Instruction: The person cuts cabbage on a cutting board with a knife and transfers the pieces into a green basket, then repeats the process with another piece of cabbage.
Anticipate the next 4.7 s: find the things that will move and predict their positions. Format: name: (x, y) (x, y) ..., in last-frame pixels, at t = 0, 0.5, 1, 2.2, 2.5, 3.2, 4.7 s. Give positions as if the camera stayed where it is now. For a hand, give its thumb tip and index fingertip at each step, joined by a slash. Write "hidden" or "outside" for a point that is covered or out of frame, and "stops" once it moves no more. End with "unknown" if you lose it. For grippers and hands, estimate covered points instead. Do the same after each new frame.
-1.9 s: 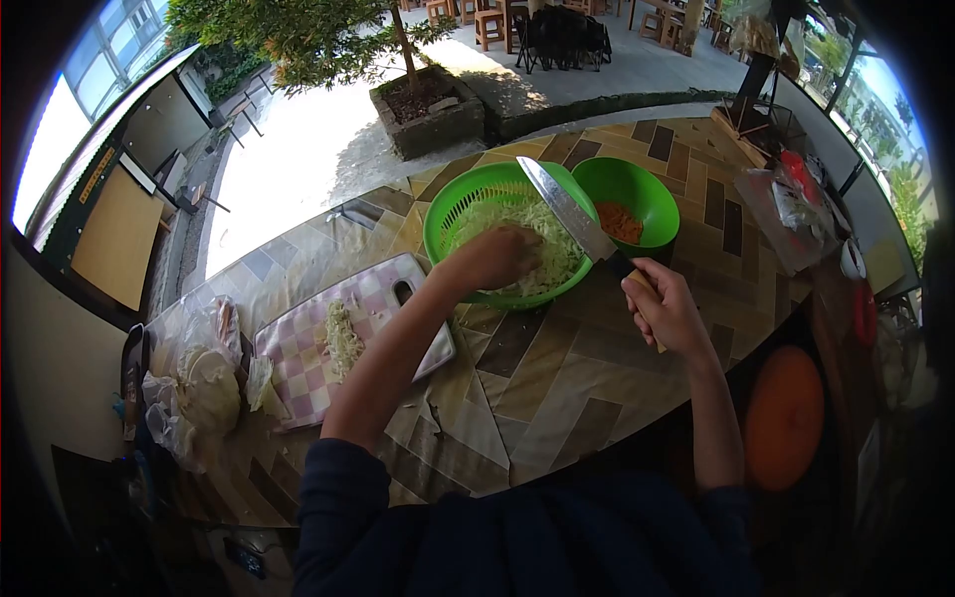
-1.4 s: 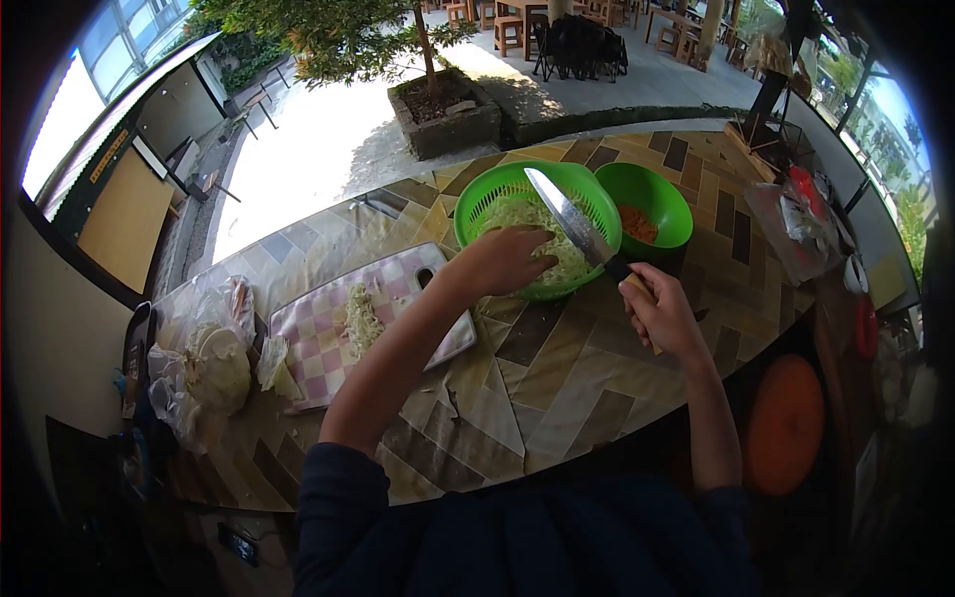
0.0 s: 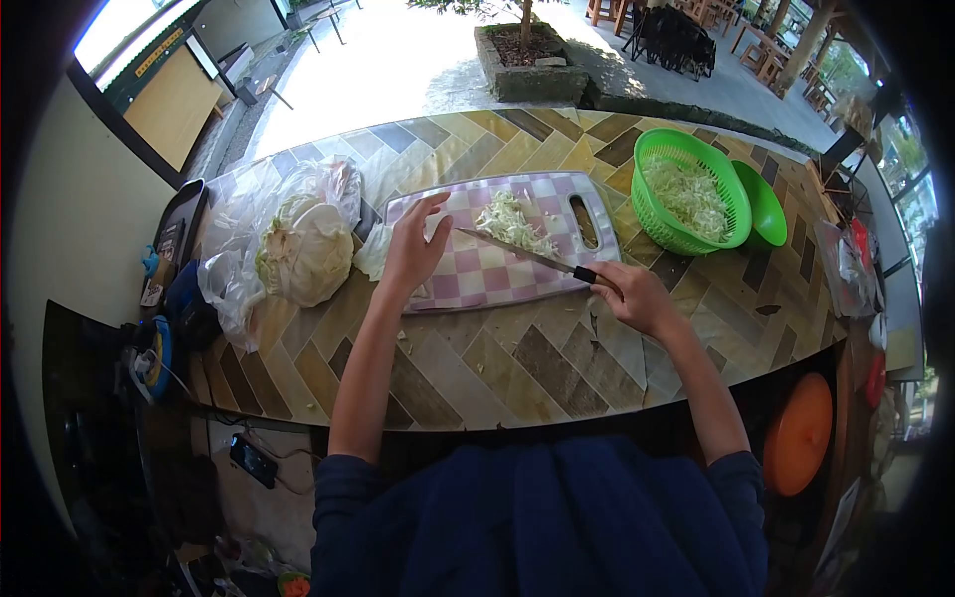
kitchen knife with wooden handle: (546, 263) (581, 241) (562, 268) (630, 236) (735, 205) (758, 216) (678, 210)
left hand: (449, 219)/(446, 193) (496, 217)/(481, 187) (541, 241)/(501, 208) (606, 190)/(568, 147) (714, 158)/(685, 113) (709, 211)/(698, 184) (584, 230)/(579, 213)
right hand: (595, 288)/(589, 267) (611, 284)/(609, 258) (580, 312)/(581, 281) (656, 282)/(645, 250) (754, 249)/(745, 221) (774, 256)/(774, 228) (702, 251)/(692, 224)

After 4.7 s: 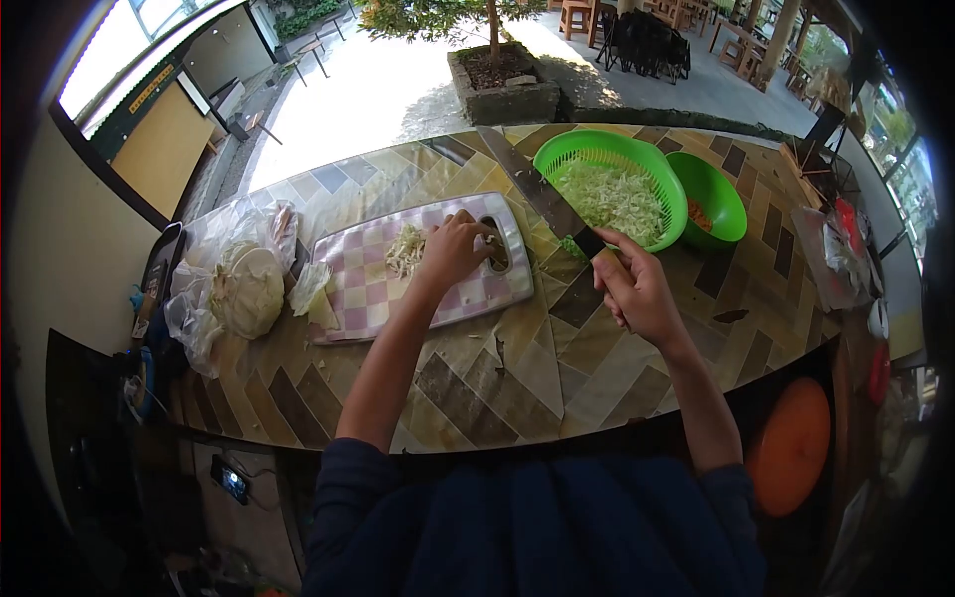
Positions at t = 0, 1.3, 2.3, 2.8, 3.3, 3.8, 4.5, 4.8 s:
kitchen knife with wooden handle: (564, 218) (657, 227) (439, 284) (454, 245) (473, 288) (444, 299) (443, 298) (455, 286)
left hand: (491, 252)/(487, 235) (596, 204)/(595, 175) (347, 267)/(341, 243) (368, 249)/(365, 224) (422, 270)/(402, 234) (427, 274)/(401, 239) (426, 269)/(408, 234) (435, 253)/(415, 216)
right hand: (596, 261)/(589, 231) (674, 273)/(671, 250) (490, 306)/(478, 283) (488, 267)/(483, 245) (497, 333)/(500, 305) (463, 334)/(467, 311) (462, 333)/(466, 312) (477, 324)/(477, 301)

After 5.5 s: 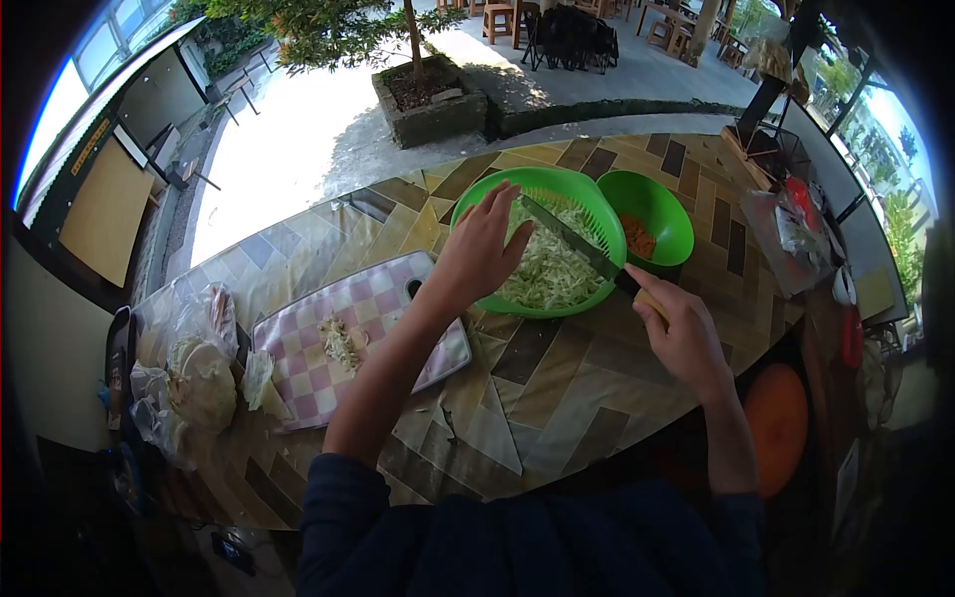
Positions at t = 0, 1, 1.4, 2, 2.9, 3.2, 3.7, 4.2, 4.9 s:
kitchen knife with wooden handle: (598, 260) (605, 245) (602, 243) (589, 245) (561, 266) (574, 260) (582, 278) (380, 370) (363, 354)
left hand: (532, 228)/(514, 185) (589, 266)/(588, 221) (556, 239)/(551, 207) (506, 244)/(502, 220) (453, 297)/(448, 294) (427, 258)/(422, 256) (498, 266)/(496, 235) (292, 347)/(284, 323) (286, 355)/(272, 330)
right hand: (639, 304)/(630, 265) (639, 283)/(632, 253) (635, 282)/(627, 253) (622, 285)/(616, 256) (592, 313)/(589, 278) (605, 308)/(601, 273) (609, 329)/(608, 292) (423, 396)/(417, 372) (405, 376)/(393, 351)

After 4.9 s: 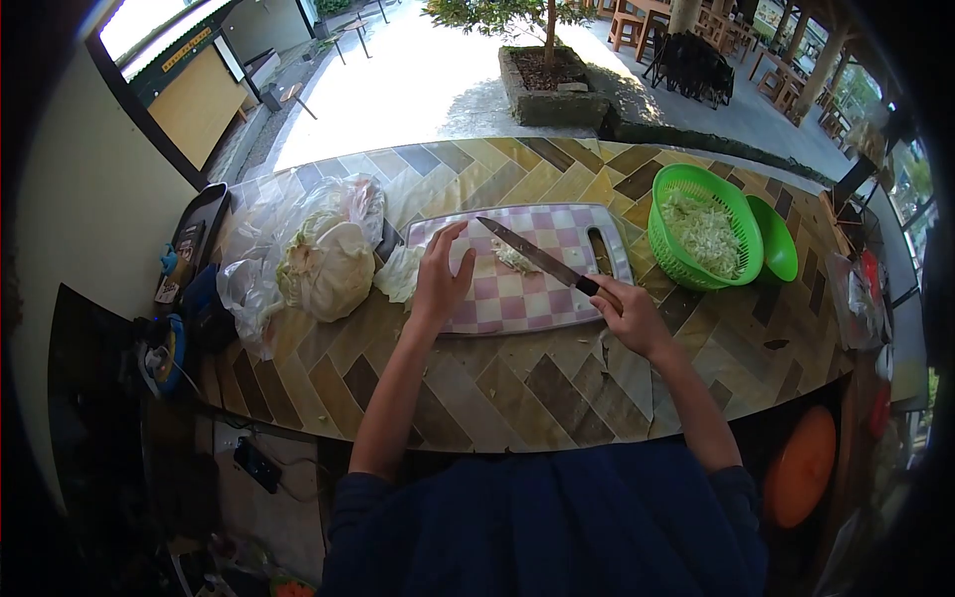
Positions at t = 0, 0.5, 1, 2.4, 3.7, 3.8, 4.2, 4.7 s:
kitchen knife with wooden handle: (560, 270) (559, 292) (554, 300) (763, 249) (765, 247) (764, 248) (761, 250) (661, 273)
right hand: (597, 299)/(590, 275) (583, 330)/(581, 303) (577, 335)/(572, 307) (782, 285)/(779, 254) (781, 281)/(780, 255) (781, 283)/(780, 256) (776, 285)/(776, 258) (685, 312)/(684, 288)

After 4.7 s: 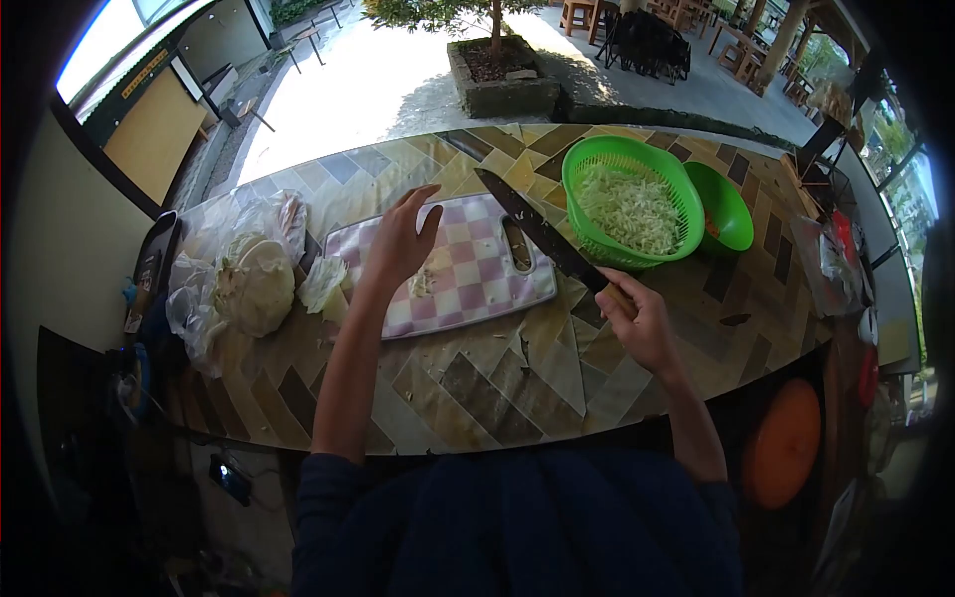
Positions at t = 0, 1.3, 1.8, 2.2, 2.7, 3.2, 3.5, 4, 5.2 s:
kitchen knife with wooden handle: (567, 257) (452, 301) (448, 312) (462, 297) (457, 302) (645, 241) (692, 223) (681, 228) (719, 209)
pile of shredded cabbage: (421, 281) (418, 262) (421, 263) (433, 249) (433, 246) (601, 171) (647, 167) (632, 176) hidden
left hand: (438, 209)/(436, 188) (443, 275)/(400, 249) (445, 275)/(404, 248) (422, 284)/(382, 250) (409, 287)/(390, 235) (502, 224)/(491, 170) (605, 160)/(607, 137) (614, 154)/(608, 145) (639, 253)/(656, 219)
right hand: (598, 298)/(598, 270) (483, 338)/(482, 309) (472, 342)/(471, 316) (492, 331)/(491, 301) (486, 342)/(489, 312) (673, 292)/(667, 257) (715, 266)/(702, 239) (704, 274)/(694, 245) (738, 260)/(738, 227)

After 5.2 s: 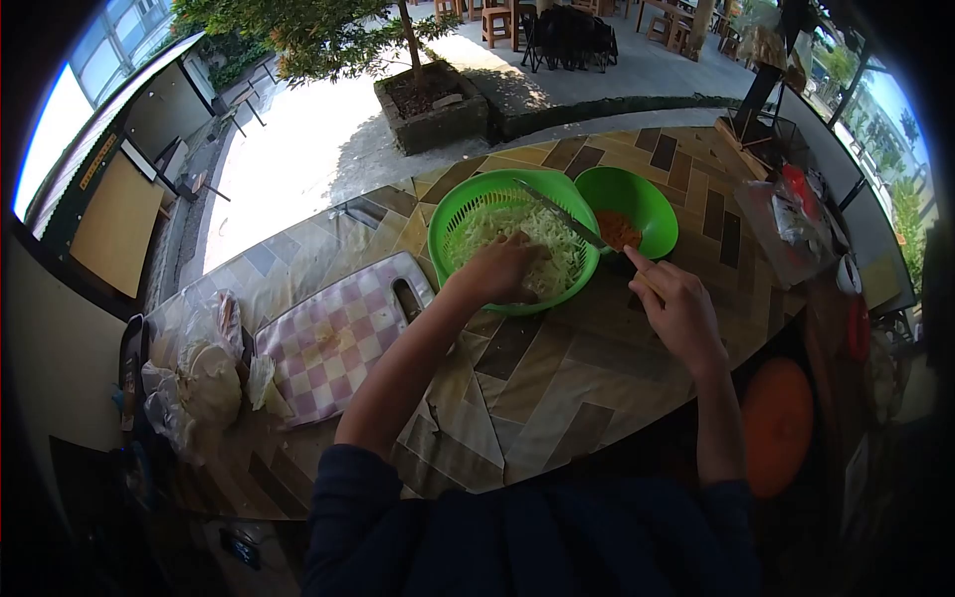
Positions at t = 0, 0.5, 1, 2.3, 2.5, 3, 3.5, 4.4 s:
kitchen knife with wooden handle: (591, 239) (589, 233) (584, 244) (570, 273) (564, 276) (399, 329) (381, 340) (381, 340)
pale cabbage leaf piece: (261, 379) (261, 379) (261, 379) (261, 379) (261, 379) (261, 379) (261, 379) (251, 355)
folded cabbage piece: (278, 404) (278, 404) (278, 404) (278, 404) (278, 404) (278, 404) (280, 396) (284, 378)
left hand: (531, 295)/(546, 253) (540, 285)/(544, 241) (529, 286)/(510, 265) (506, 290)/(504, 247) (498, 300)/(498, 256) (354, 359)/(350, 335) (265, 393)/(255, 372) (251, 379)/(244, 364)
right hand: (636, 285)/(628, 248) (637, 280)/(629, 241) (627, 286)/(619, 249) (598, 322)/(596, 288) (589, 325)/(590, 287) (437, 373)/(418, 342) (334, 403)/(326, 376) (287, 383)/(292, 375)

